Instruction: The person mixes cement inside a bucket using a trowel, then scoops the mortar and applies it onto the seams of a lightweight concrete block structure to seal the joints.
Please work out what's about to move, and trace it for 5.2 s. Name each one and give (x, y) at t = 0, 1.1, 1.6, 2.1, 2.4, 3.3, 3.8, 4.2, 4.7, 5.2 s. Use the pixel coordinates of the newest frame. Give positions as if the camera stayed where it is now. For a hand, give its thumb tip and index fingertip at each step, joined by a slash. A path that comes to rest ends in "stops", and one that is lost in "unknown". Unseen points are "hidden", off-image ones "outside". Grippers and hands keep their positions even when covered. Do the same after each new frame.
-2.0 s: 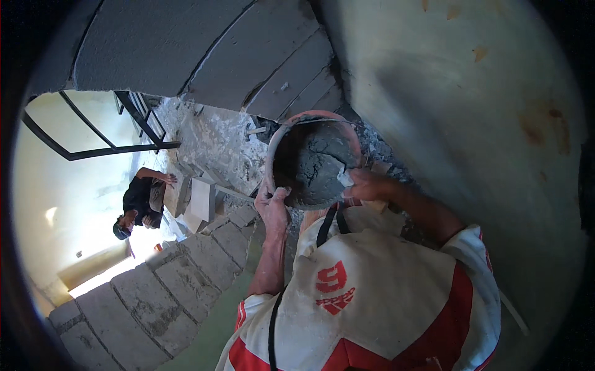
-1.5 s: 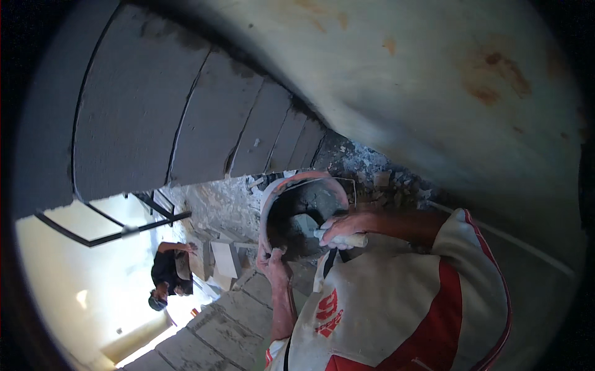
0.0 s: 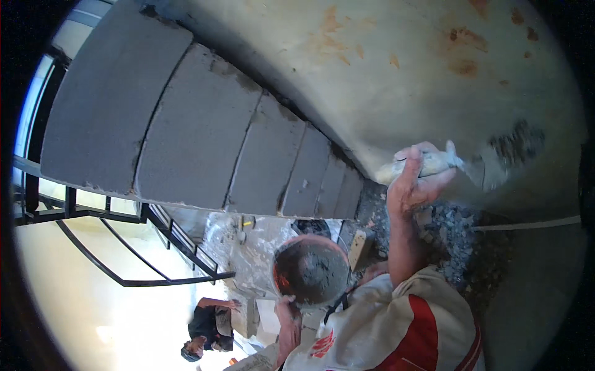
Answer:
orange plastic mortar bucket: (311, 272) (335, 257) (328, 257) (329, 255) (326, 258) (340, 253) (346, 245) (344, 248) (345, 251) (332, 253)
pointed trowel with pale handle: (459, 165) (367, 250) (350, 268) (338, 271) (345, 269) (351, 261) (365, 251) (360, 258) (349, 270) (352, 264)
left hand: (293, 300)/(290, 291) (320, 287)/(312, 273) (311, 291)/(297, 272) (311, 289)/(306, 278) (309, 285)/(305, 284) (317, 284)/(313, 271) (323, 278)/(308, 257) (324, 283)/(310, 260) (324, 283)/(317, 266) (313, 284)/(309, 275)
right hand: (412, 149)/(438, 142) (372, 266)/(376, 254) (355, 280)/(364, 277) (349, 278)/(346, 283) (350, 282)/(353, 278) (364, 276)/(366, 273) (370, 264)/(376, 253) (363, 275)/(368, 266) (357, 279)/(357, 281) (368, 270)/(355, 274)

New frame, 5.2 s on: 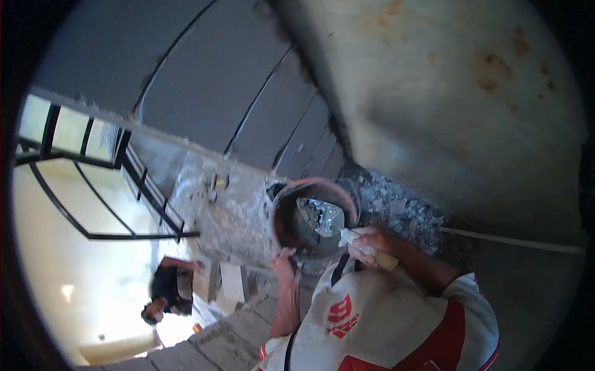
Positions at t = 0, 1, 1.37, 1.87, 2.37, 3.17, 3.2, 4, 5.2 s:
orange plastic mortar bucket: (315, 221) (300, 240) (313, 228) (326, 214) (332, 210) (342, 235) (341, 234) (297, 272) (303, 242)
pointed trowel with pale handle: (342, 233) (343, 137) (359, 160) (355, 216) (346, 230) (368, 225) (367, 225) (368, 114) (349, 178)
left hand: (293, 250)/(288, 241) (283, 268)/(277, 261) (291, 258)/(289, 254) (313, 248)/(296, 231) (319, 247)/(298, 226) (336, 264)/(323, 253) (333, 265)/(323, 255) (286, 299)/(283, 298) (288, 275)/(283, 268)
right hand: (359, 241)/(342, 244) (327, 160)/(339, 147) (353, 188)/(357, 179) (356, 231)/(362, 228) (350, 238)/(353, 240) (389, 227)/(381, 233) (388, 227)/(379, 233) (367, 136)/(350, 125) (350, 214)/(353, 188)

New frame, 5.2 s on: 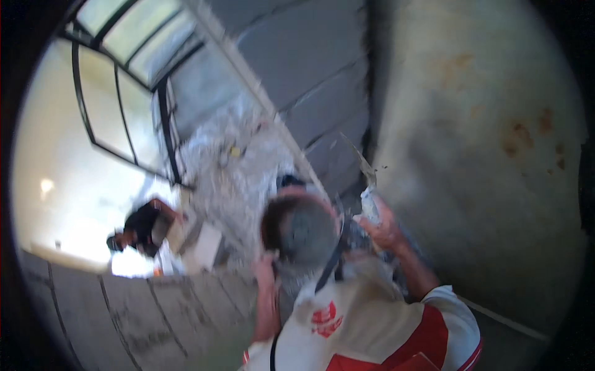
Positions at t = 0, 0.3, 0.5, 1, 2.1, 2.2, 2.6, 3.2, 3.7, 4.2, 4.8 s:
orange plastic mortar bucket: (300, 230) (299, 226) (299, 230) (283, 229) (294, 229) (295, 227) (283, 234) (289, 236) (305, 217) (309, 226) (300, 242)
pointed trowel with pale handle: (368, 185) (326, 223) (310, 228) (307, 220) (298, 253) (304, 251) (369, 187) (401, 72) (387, 175) (326, 217) (312, 257)
left hand: (274, 254)/(271, 247) (279, 255)/(268, 238) (281, 260)/(266, 241) (274, 262)/(255, 242) (269, 260)/(262, 242) (270, 258)/(265, 243) (259, 261)/(255, 247) (262, 260)/(259, 253) (277, 241)/(274, 232) (287, 253)/(279, 235) (273, 268)/(261, 239)
right hand: (357, 216)/(367, 196) (332, 249)/(337, 234) (323, 249)/(324, 239) (313, 238)/(321, 233) (314, 258)/(303, 261) (324, 259)/(309, 259) (377, 215)/(351, 201) (382, 97)/(404, 94) (371, 201)/(382, 183) (335, 239)/(338, 224) (315, 262)/(315, 266)

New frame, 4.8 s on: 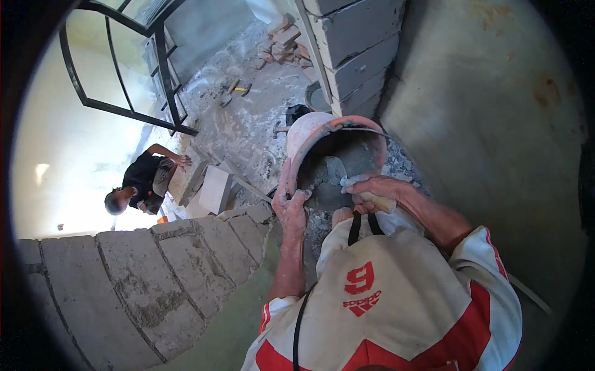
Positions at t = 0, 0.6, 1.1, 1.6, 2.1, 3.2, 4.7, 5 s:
orange plastic mortar bucket: (336, 161) (321, 140) (301, 158) (306, 160) (332, 122) (326, 148) (319, 139) (318, 145)
pointed trowel with pale handle: (344, 182) (348, 170) (510, 48) (425, 21) (393, 133) (338, 168) (330, 164) (321, 168)
left hand: (305, 194)/(288, 161) (291, 178)/(282, 160) (276, 185)/(271, 175) (283, 183)/(282, 181) (304, 157)/(297, 142) (291, 188)/(281, 163) (294, 186)/(284, 165) (295, 192)/(288, 176)
right hand: (348, 187)/(347, 193) (375, 174)/(344, 181) (499, 54)/(489, 41) (400, 31)/(415, 23) (393, 160)/(395, 141) (352, 180)/(347, 168) (324, 177)/(335, 181) (317, 175)/(325, 183)

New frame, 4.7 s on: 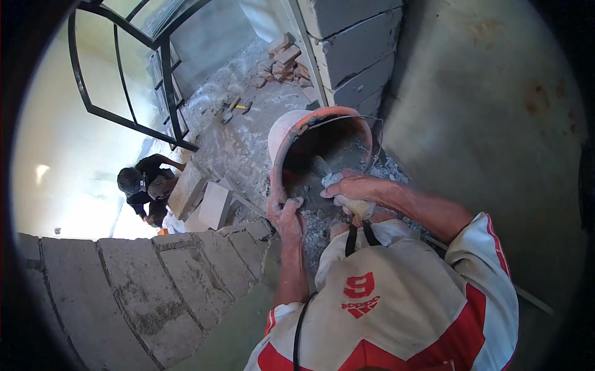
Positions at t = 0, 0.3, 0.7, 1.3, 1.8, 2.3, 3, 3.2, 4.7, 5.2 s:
orange plastic mortar bucket: (320, 156) (319, 162) (318, 165) (291, 181) (283, 186) (306, 174) (309, 166) (305, 159) (306, 151) (300, 159)
pointed trowel with pale handle: (330, 180) (322, 184) (316, 179) (413, 108) (514, 72) (430, 70) outside outside (353, 145) (319, 176)
left hand: (295, 201)/(286, 181) (296, 207)/(289, 191) (296, 208)/(286, 192) (276, 216)/(270, 204) (269, 211)/(266, 207) (286, 207)/(281, 200) (292, 187)/(290, 185) (291, 184)/(289, 182) (288, 194)/(276, 174) (286, 209)/(274, 187)
right hand: (325, 193)/(335, 196) (317, 191)/(325, 198) (322, 184)/(317, 194) (425, 125)/(397, 113) (477, 21)/(496, 37) (407, 76)/(413, 72) outside outside (364, 171)/(366, 155) (339, 188)/(334, 177)

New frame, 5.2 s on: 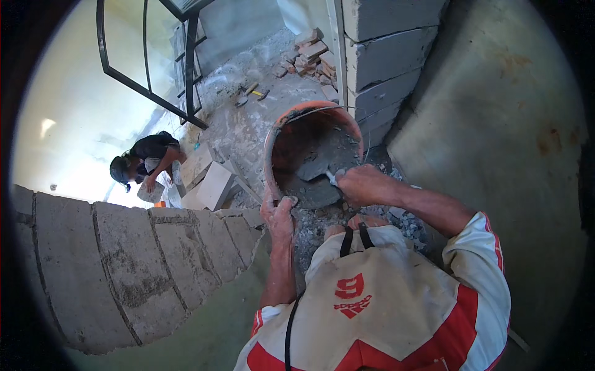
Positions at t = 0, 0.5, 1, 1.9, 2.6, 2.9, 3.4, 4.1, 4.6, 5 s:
orange plastic mortar bucket: (313, 155) (304, 152) (306, 156) (296, 168) (290, 166) (297, 160) (318, 158) (325, 165) (306, 191) (281, 225)
pointed trowel with pale handle: (329, 175) (327, 154) (316, 178) (490, 95) (448, 56) (410, 107) (434, 84) (440, 82) (420, 163) (407, 182)
left hand: (291, 202)/(283, 178) (290, 200)/(279, 178) (291, 204)/(286, 196) (273, 200)/(269, 192) (276, 185)/(275, 186) (276, 181)/(275, 183) (294, 177)/(291, 175) (299, 187)/(296, 184) (297, 220)/(294, 221) (277, 248)/(277, 248)
right hand: (347, 190)/(343, 179) (342, 177)/(344, 168) (318, 188)/(323, 196) (486, 110)/(463, 92) (427, 62)/(442, 60) (401, 124)/(408, 114) (428, 99)/(427, 94) (433, 94)/(427, 93) (414, 175)/(415, 176) (407, 193)/(410, 189)

